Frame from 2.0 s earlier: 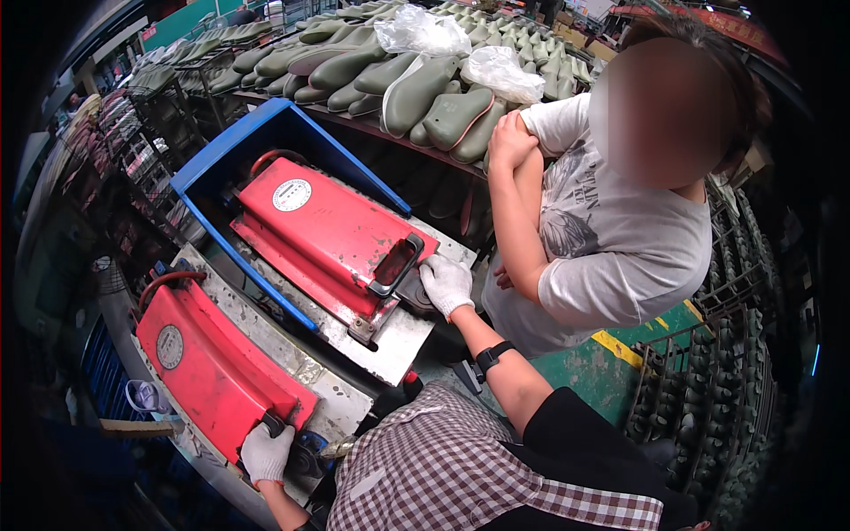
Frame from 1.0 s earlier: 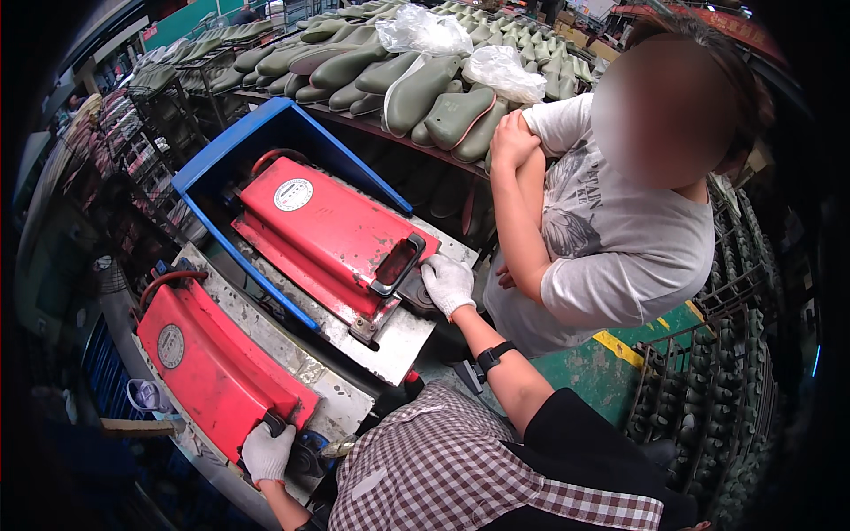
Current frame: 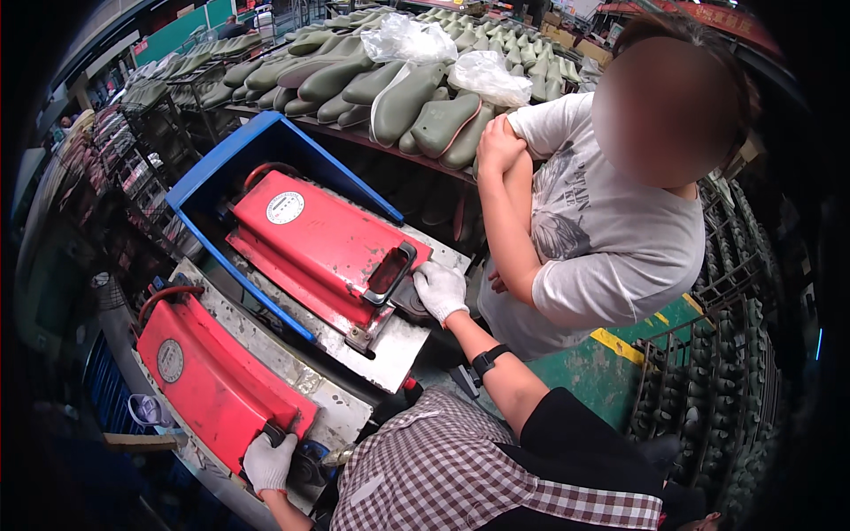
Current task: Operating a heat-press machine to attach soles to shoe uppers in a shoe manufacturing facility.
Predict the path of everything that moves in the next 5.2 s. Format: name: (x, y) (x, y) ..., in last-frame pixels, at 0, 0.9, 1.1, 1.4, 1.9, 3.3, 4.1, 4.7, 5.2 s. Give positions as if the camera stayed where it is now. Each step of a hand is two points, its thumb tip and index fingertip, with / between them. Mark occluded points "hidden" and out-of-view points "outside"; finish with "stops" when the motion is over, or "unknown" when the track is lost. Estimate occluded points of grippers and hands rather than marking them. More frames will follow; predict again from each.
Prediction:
red press lid with gray label: (216, 381) (216, 381) (216, 381) (216, 381) (216, 381) (216, 381) (216, 381) (214, 378) (192, 375)
left hand: (291, 438)/(282, 445) (292, 434)/(279, 446) (292, 435)/(279, 447) (291, 434)/(279, 446) (292, 435)/(279, 447) (291, 434)/(279, 445) (293, 429)/(279, 437) (289, 429)/(274, 433) (183, 439)/(151, 411)

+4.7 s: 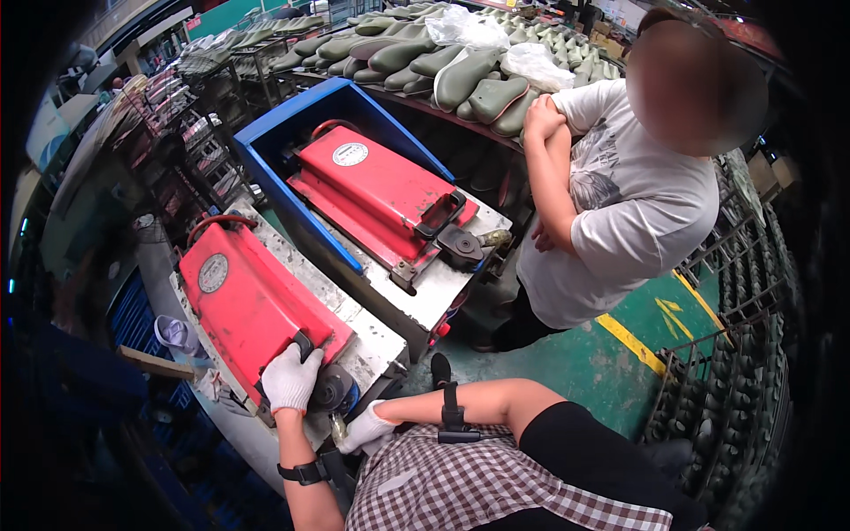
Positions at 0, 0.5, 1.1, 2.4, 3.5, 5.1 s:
red press lid with gray label: (252, 303) (234, 288) (189, 279) (189, 279) (189, 279) (238, 282)
black shoe on last: hidden hidden (246, 330) (224, 514) hidden hidden
left hand: (319, 352)/(302, 358) (215, 328)/(192, 291) (257, 414)/(238, 398) (223, 507)/(226, 503) outside (189, 253)/(183, 249)
right hand: (332, 450)/(354, 454) (279, 366)/(276, 333) (255, 336)/(261, 301) (328, 392)/(322, 383) (314, 382)/(316, 376) (275, 341)/(273, 316)

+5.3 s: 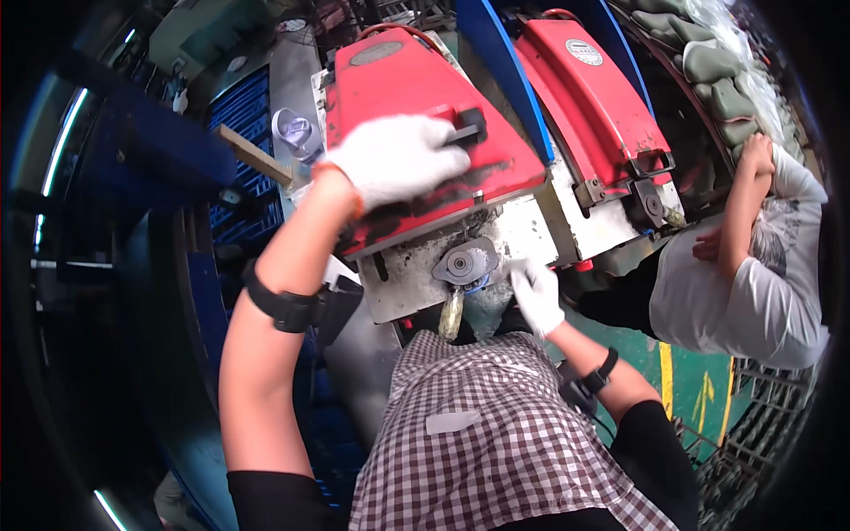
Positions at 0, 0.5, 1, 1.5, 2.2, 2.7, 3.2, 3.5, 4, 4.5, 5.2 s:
red press lid with white label: (595, 106) (595, 106) (595, 106) (595, 106) (585, 104) (611, 82) (603, 9) stops
metal cam latch with lever: (651, 203) (651, 203) (651, 203) (634, 210) (639, 212) (650, 211) stops
black shoe on green last: hidden hidden hidden hidden hidden hidden (603, 125) (539, 147) (357, 319) (275, 354) hidden
left hand: (460, 162)/(442, 165) (476, 228)/(458, 223) (469, 220)/(456, 211) (595, 201)/(599, 186) (639, 202)/(651, 189) (682, 114)/(692, 94) (598, 123)/(585, 70) (545, 171)/(524, 159) (348, 332)/(349, 314) (266, 344)/(267, 351) (323, 369)/(308, 364)
right hand: (510, 275)/(504, 271) (459, 305)/(431, 303) (584, 236)/(577, 221) (657, 205)/(654, 213) (647, 239)/(645, 241) (605, 156)/(613, 137) (624, 127)/(620, 116) (601, 164)/(568, 151) (504, 266)/(490, 234) (503, 275)/(488, 249) (498, 279)/(491, 253)

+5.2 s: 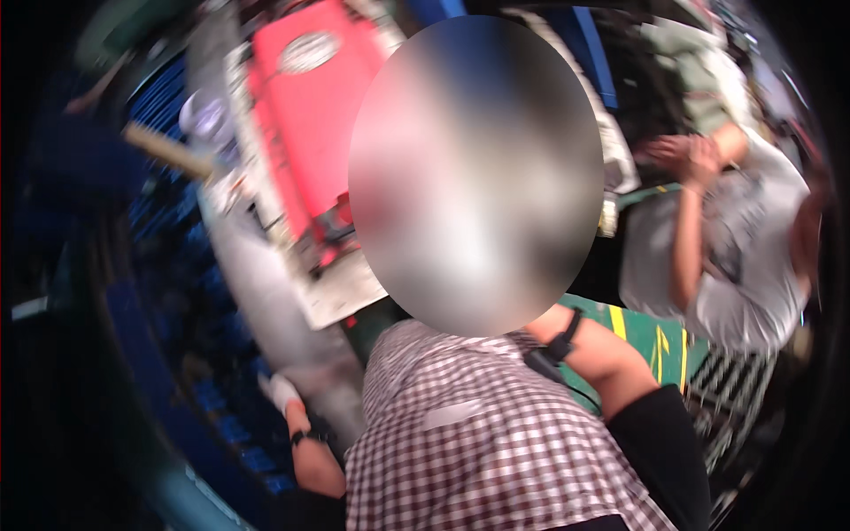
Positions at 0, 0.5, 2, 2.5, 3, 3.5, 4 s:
black shoe with treaded sole: hidden hidden hidden (303, 469) (291, 361) (531, 108) (492, 67)
left hand: (274, 374)/(259, 370) (272, 352)/(263, 356) (297, 459)/(307, 476) (296, 469)/(298, 460) (301, 411)/(299, 379) (410, 205)/(314, 99) unknown
right hand: (433, 270)/(422, 242) (421, 265)/(411, 233) (458, 230)/(453, 202) (455, 237)/(445, 207) (416, 301)/(398, 261) (540, 175)/(555, 117) (510, 104)/(512, 57)

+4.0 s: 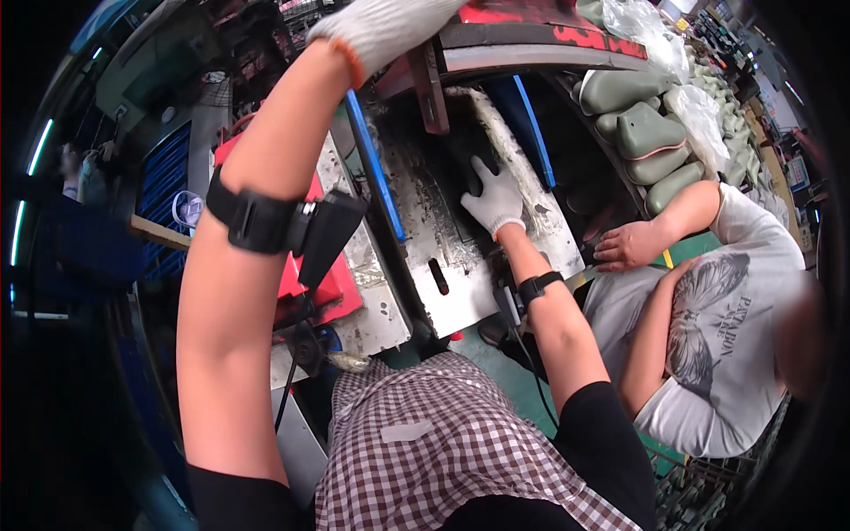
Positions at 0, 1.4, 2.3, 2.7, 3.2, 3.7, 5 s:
red press lid with white label: (525, 33) (458, 154) (448, 170) stops
left hand: outside (478, 262)/(498, 241) (330, 317)/(307, 315) (325, 322)/(306, 317) stops
right hand: (469, 196)/(474, 158) (571, 272)/(572, 263) (329, 366)/(333, 350) (329, 370)/(338, 353) (328, 371)/(337, 356) unknown

